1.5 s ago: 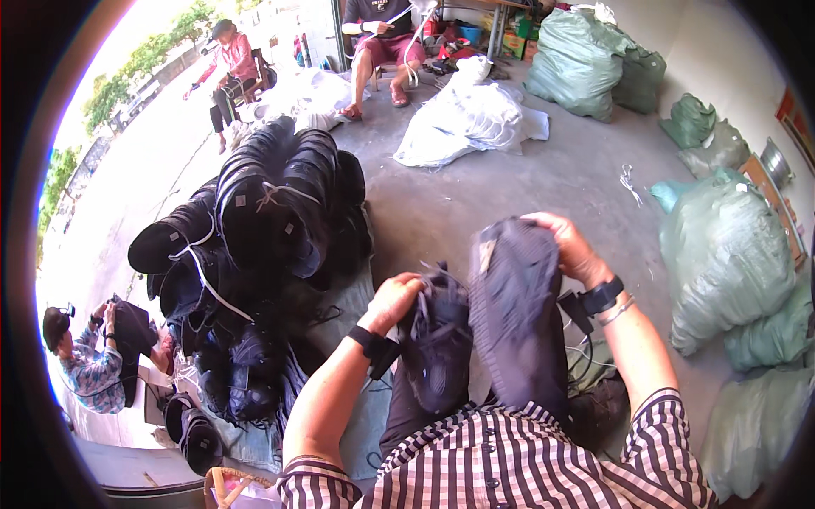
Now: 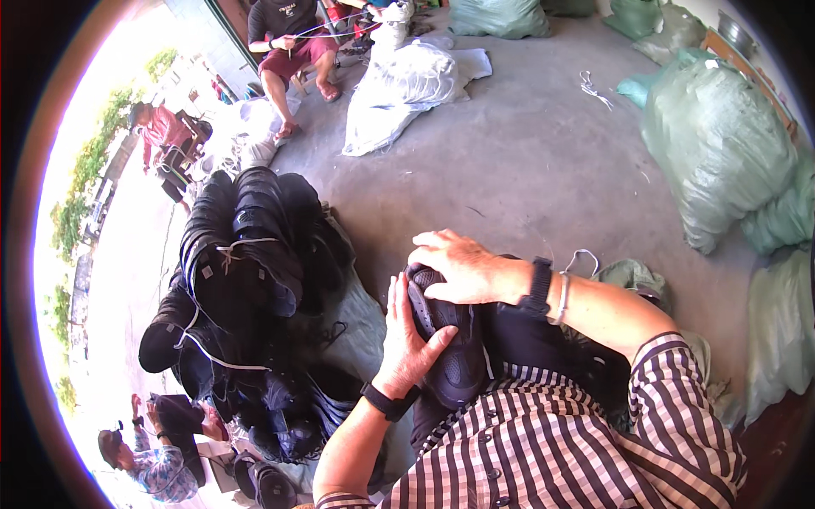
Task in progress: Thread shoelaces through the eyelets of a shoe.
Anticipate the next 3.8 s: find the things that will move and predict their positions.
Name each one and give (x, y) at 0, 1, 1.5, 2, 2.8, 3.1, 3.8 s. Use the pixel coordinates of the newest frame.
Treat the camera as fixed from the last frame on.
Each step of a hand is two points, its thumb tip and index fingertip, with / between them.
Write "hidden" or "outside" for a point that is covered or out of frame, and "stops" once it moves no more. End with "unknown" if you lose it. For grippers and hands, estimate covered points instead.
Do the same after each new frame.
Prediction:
dark grey shoe upper: (450, 337) (458, 310) (462, 310) (467, 309) stops
dark grey shoelace: hidden hidden hidden hidden (674, 269) (723, 246) (572, 304)
left hand: (456, 332)/(402, 277) (469, 365)/(419, 303) unknown
right hand: (433, 286)/(418, 261) (592, 426)/(594, 424) (628, 389)/(623, 400) (610, 383)/(620, 376) (674, 270)/(669, 276) (740, 238)/(725, 232) (633, 280)/(624, 280)

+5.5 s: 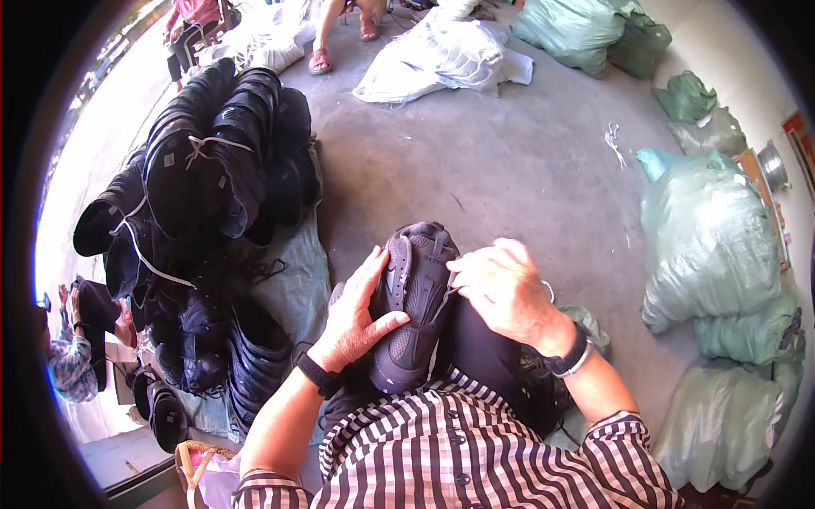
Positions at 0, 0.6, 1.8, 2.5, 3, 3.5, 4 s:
dark grey shoe upper: (415, 305) (410, 308) hidden (417, 306) (416, 305) (414, 288) (406, 305)
dark grey shoelace: (451, 282) (418, 259) (454, 289) (452, 295) (450, 294) (437, 315) (406, 309)
left hand: (412, 320)/(386, 252) (410, 334)/(391, 273) unknown
right hand: (467, 289)/(464, 284) (422, 258)/(416, 256) (437, 321)/(439, 319) (444, 326)/(450, 320) (433, 324)/(438, 318) (433, 322)/(432, 317) (538, 304)/(541, 302)

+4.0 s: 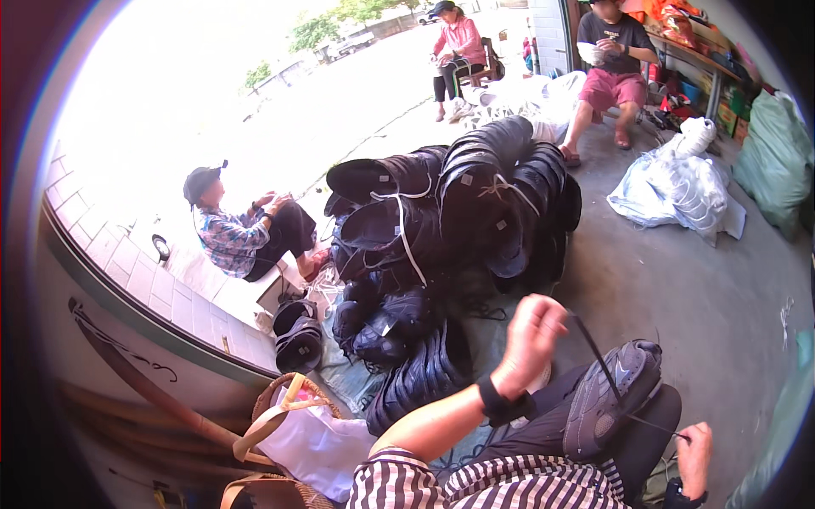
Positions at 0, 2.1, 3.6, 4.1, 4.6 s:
dark grey shoelace: (616, 397) (578, 410) (617, 419) stops
left hand: (562, 313)/(559, 313) (367, 270)/(370, 266) unknown
right hand: (684, 440)/(686, 438) (711, 481)/(716, 474) (622, 430)/(624, 434) stops

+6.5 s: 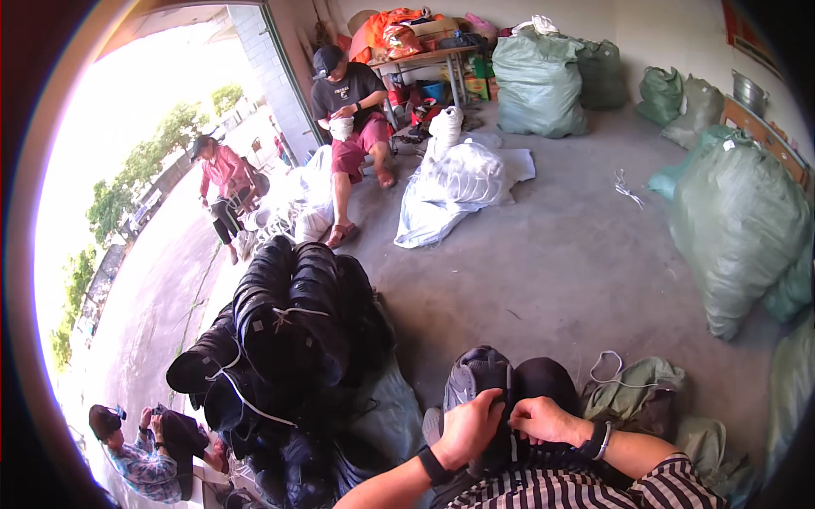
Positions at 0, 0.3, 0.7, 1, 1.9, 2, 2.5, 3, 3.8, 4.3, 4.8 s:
dark grey shoe upper: (481, 392) (479, 391) (478, 391) (479, 390) (477, 384) (478, 382) (480, 378) (481, 377) (485, 405) stops
dark grey shoelace: (511, 420) (512, 424) (508, 421) (510, 417) hidden hidden hidden hidden (540, 401) (512, 416) (498, 427)
left hand: (499, 406)/(496, 397) (506, 418)/(495, 420) (498, 425)/(491, 426) (502, 422)/(491, 421) (499, 416)/(494, 412) (496, 419)/(488, 419) (501, 412)/(496, 413) (494, 411)/(490, 407) (475, 406)/(476, 393) (458, 426)/(464, 426) (472, 433)/(468, 436)
right hand: (510, 422)/(515, 427) (509, 428)/(513, 429) (504, 431)/(506, 429) (511, 422)/(514, 403) (510, 429)/(509, 416) (509, 429)/(509, 416) (508, 422)/(500, 414) (508, 421)/(514, 418) (612, 347)/(605, 363) (561, 348)/(552, 360) (500, 395)/(492, 407)

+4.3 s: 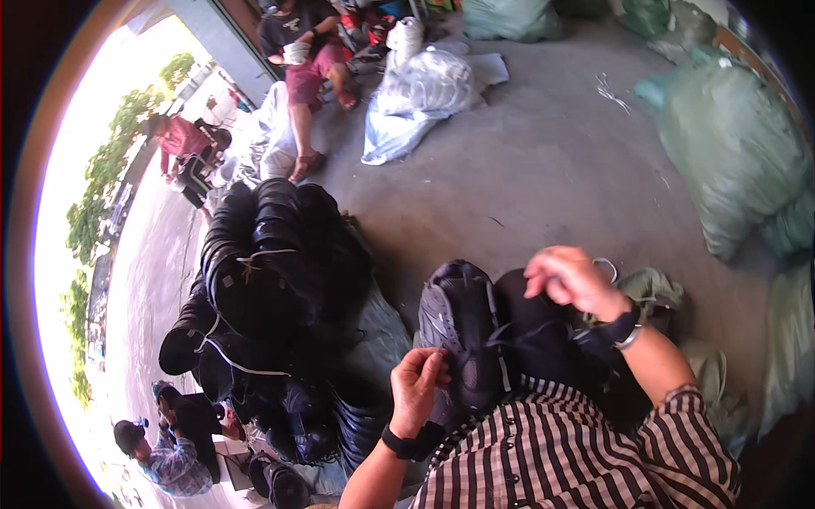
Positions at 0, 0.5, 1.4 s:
dark grey shoelace: (497, 341) (482, 354) (463, 347)
left hand: (438, 356)/(445, 354) (455, 362)/(451, 365) (455, 358)/(451, 365)
right hand: (546, 259)/(537, 272) (479, 318)/(472, 331) (475, 339)/(461, 346)

